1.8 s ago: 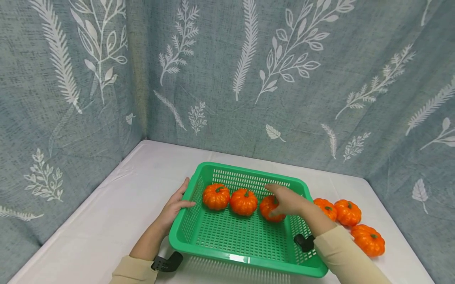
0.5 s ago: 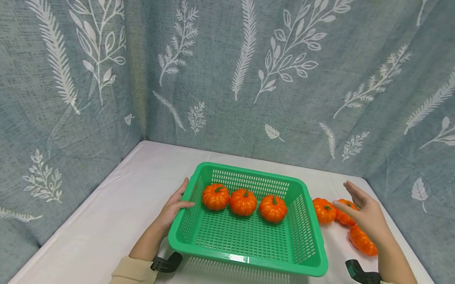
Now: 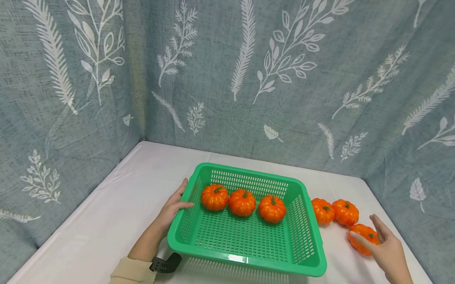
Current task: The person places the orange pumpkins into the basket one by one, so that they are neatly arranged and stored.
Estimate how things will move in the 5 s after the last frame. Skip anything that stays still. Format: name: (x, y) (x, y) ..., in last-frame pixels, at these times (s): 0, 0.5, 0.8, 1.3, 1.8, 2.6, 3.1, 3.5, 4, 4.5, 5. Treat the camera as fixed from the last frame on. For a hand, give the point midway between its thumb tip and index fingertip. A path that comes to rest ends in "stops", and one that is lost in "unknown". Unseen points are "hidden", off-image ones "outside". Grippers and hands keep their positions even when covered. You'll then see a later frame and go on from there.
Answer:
small orange pumpkin: (363, 239) (365, 240) (365, 240) (365, 239) (368, 238) (347, 194) (316, 179) (292, 174) (262, 182) (228, 203) (215, 218)
right hand: (351, 218) (356, 239) (356, 242) (355, 237) (357, 233) (338, 191) (306, 177) (283, 172) (253, 180) (220, 201) (207, 214)

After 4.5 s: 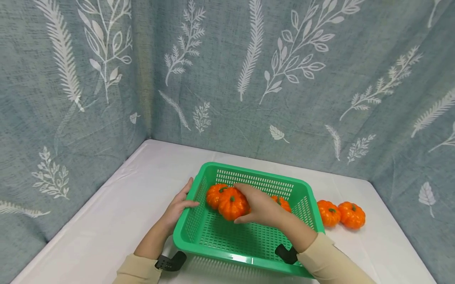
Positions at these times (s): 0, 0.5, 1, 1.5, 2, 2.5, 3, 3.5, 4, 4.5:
small orange pumpkin: (233, 204) (220, 218) (213, 223) stops
right hand: (225, 201) (212, 213) (206, 218) (204, 219) (205, 215) (258, 172) (303, 178) (312, 198) (310, 207) (310, 207)

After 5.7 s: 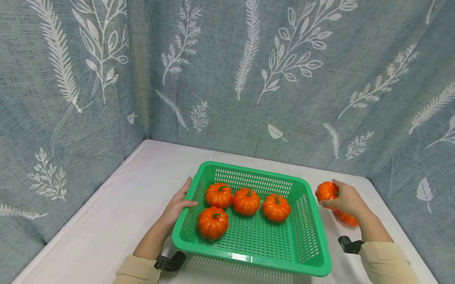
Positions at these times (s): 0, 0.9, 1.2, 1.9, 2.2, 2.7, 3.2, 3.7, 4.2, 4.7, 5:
small orange pumpkin: (328, 194) (304, 177) (292, 178) (268, 188) (258, 194) (246, 205) (243, 216) (242, 224) (240, 228) (240, 231) (240, 231)
right hand: (314, 190) (290, 174) (279, 175) (256, 185) (246, 191) (236, 202) (232, 213) (230, 221) (228, 224) stops

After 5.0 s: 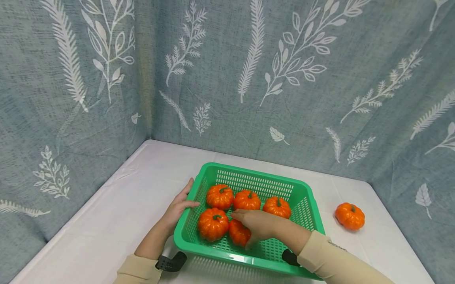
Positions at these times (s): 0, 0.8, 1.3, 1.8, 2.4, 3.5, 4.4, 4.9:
small orange pumpkin: (350, 216) (350, 216) (350, 216) (350, 216) (350, 216) (348, 217) (350, 213) (349, 198)
right hand: (229, 228) (230, 229) (232, 224) (272, 183) (316, 183) (334, 210) (336, 206) (335, 191)

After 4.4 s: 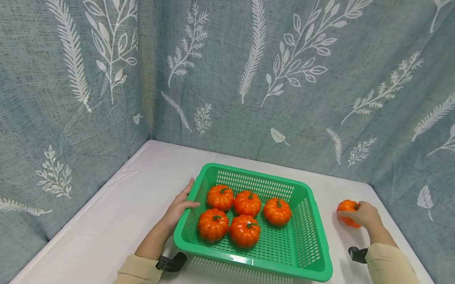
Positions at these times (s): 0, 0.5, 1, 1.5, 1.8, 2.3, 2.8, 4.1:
small orange pumpkin: (350, 214) (349, 199) (337, 182) (327, 173) (324, 174) (309, 185) (296, 191) (280, 235)
right hand: (337, 207) (336, 193) (323, 176) (313, 168) (309, 169) (294, 180) (281, 187) (264, 234)

